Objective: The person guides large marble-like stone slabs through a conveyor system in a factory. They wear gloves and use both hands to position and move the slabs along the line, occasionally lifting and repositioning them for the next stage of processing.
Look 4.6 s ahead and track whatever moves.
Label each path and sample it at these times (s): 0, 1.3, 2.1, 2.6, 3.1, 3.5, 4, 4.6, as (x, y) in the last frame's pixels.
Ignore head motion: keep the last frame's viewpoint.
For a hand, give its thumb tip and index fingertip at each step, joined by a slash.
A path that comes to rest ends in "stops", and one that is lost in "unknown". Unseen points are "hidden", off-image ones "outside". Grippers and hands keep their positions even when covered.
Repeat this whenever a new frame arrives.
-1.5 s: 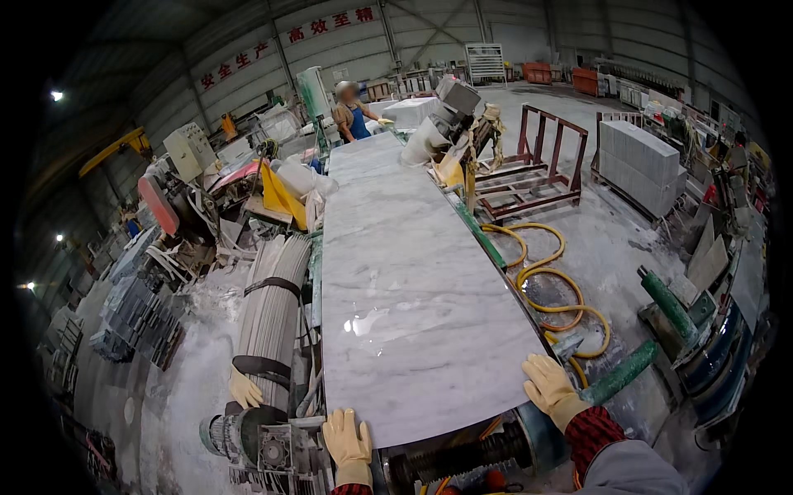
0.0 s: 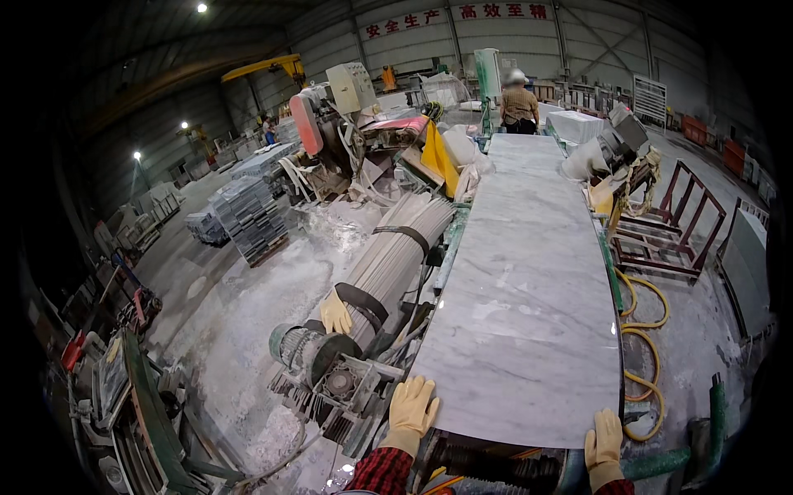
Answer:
left hand: (437, 400)/(431, 384) (434, 404)/(429, 387) (433, 407)/(428, 390) (432, 409)/(426, 392) (430, 412)/(424, 394) (424, 414)/(421, 396) (421, 413)/(418, 393) (425, 403)/(419, 381)
right hand: (592, 435)/(600, 416) (591, 440)/(600, 422) (591, 442)/(599, 425) (590, 445)/(598, 427) (589, 446)/(597, 430) (586, 447)/(595, 432) (583, 451)/(595, 434) (579, 429)/(593, 408)

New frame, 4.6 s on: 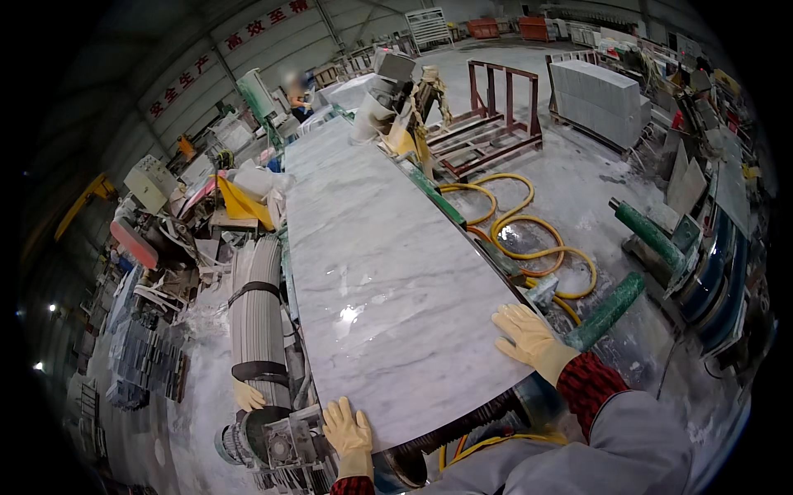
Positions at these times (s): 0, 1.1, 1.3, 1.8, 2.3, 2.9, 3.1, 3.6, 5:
white-grey marble slab: (414, 355) (416, 361) (418, 363) (415, 362) (418, 367) (419, 369) (419, 370) (419, 373) (422, 378)
right hand: (501, 343)/(499, 318) (508, 334)/(503, 317) (509, 335)/(504, 318) (510, 336)/(506, 320) (513, 337)/(508, 321) (514, 339)/(509, 322) (515, 339)/(509, 323) (516, 340)/(511, 326) (519, 346)/(514, 331)

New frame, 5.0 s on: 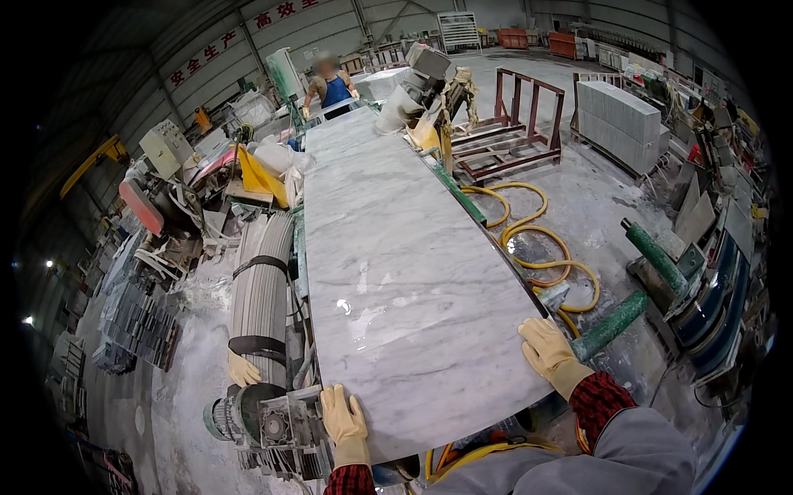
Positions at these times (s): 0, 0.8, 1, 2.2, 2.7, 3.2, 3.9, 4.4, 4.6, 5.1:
white-grey marble slab: (429, 369) (430, 373) (431, 374) (433, 378) (433, 380) (433, 383) (438, 388) (439, 390) (441, 391) (446, 397)
left hand: (353, 399)/(338, 387) (352, 401)/(338, 389) (351, 401)/(338, 390) (353, 405)/(338, 393) (353, 406)/(338, 394) (354, 408)/(339, 395) (354, 410)/(339, 398) stops
right hand: (528, 346)/(524, 330) (530, 347)/(527, 332) (530, 348)/(528, 333) (532, 353)/(530, 338) (533, 355)/(531, 340) (534, 356)/(532, 341) (539, 359)/(541, 342) (548, 380)/(552, 360) (555, 394)/(559, 373) (562, 407)/(566, 386)

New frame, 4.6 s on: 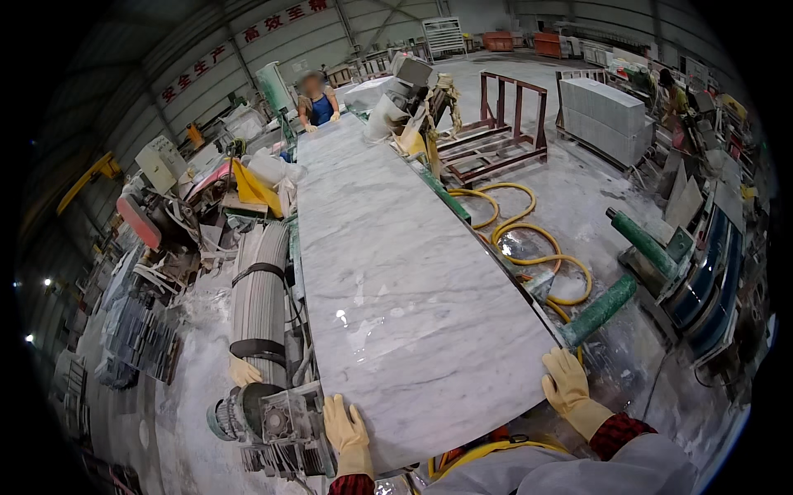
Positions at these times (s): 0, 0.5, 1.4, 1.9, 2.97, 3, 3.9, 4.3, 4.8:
white-grey marble slab: (434, 381) (439, 387) (446, 380) (454, 381) (607, 288) (620, 284) (678, 348) (687, 339) (685, 331)
left hand: (352, 408)/(337, 397) (354, 410)/(338, 399) (394, 404)/(386, 383) (400, 370)/(389, 365) (523, 343)/(507, 352) (539, 338)/(523, 347) (648, 331)/(637, 338) (665, 314)/(657, 324) (664, 309)/(658, 319)
right hand: (546, 378)/(548, 358) (555, 391)/(557, 371) (512, 417)/(514, 430) (504, 428)/(521, 439) (640, 323)/(635, 326) (653, 315)/(648, 320) (712, 336)/(708, 352) (714, 338)/(713, 355) (710, 342)/(704, 355)

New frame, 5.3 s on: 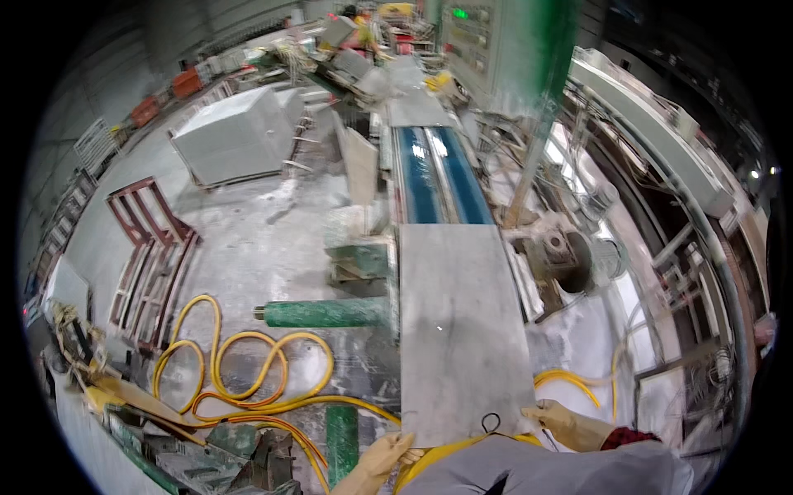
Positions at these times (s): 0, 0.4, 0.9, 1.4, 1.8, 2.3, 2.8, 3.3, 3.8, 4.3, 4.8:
white-grey marble slab: (462, 327) (443, 255) (439, 242) (441, 224) (444, 195) (448, 165) (444, 147) (440, 142) (435, 152) stops
left hand: (410, 434)/(419, 445) (424, 324)/(429, 335) (442, 314)/(448, 332) (440, 299)/(449, 306) (428, 275)/(433, 278) (414, 249)/(419, 254) (413, 218)/(421, 223) (406, 213)/(413, 219) (422, 284)/(426, 298) (280, 457)/(279, 457) outside
right hand: (525, 409)/(520, 414) (522, 312)/(517, 311) (498, 322)/(494, 322) (500, 297)/(497, 301) (496, 273)/(495, 273) (480, 244)/(479, 246) (475, 221)/(471, 224) (470, 210)/(465, 212) (461, 247)/(458, 262) (449, 319)/(445, 335) (402, 408)/(410, 413)

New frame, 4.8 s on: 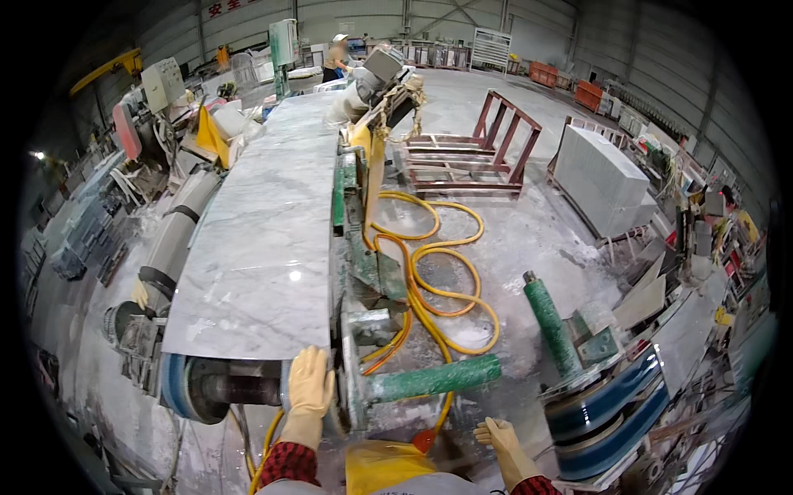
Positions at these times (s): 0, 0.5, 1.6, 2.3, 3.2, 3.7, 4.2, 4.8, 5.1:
left hand: (332, 373)/(322, 351) (342, 382)/(342, 366) (215, 332)/(205, 311) (210, 335)/(203, 315) (240, 355)/(243, 335) (211, 337)/(211, 318) stops
right hand: (487, 418)/(479, 426) (418, 445)/(414, 449) (333, 332)/(345, 309) (327, 320)/(335, 297) (321, 323)/(331, 301) (323, 326)/(334, 304) (320, 328)/(331, 306) stops

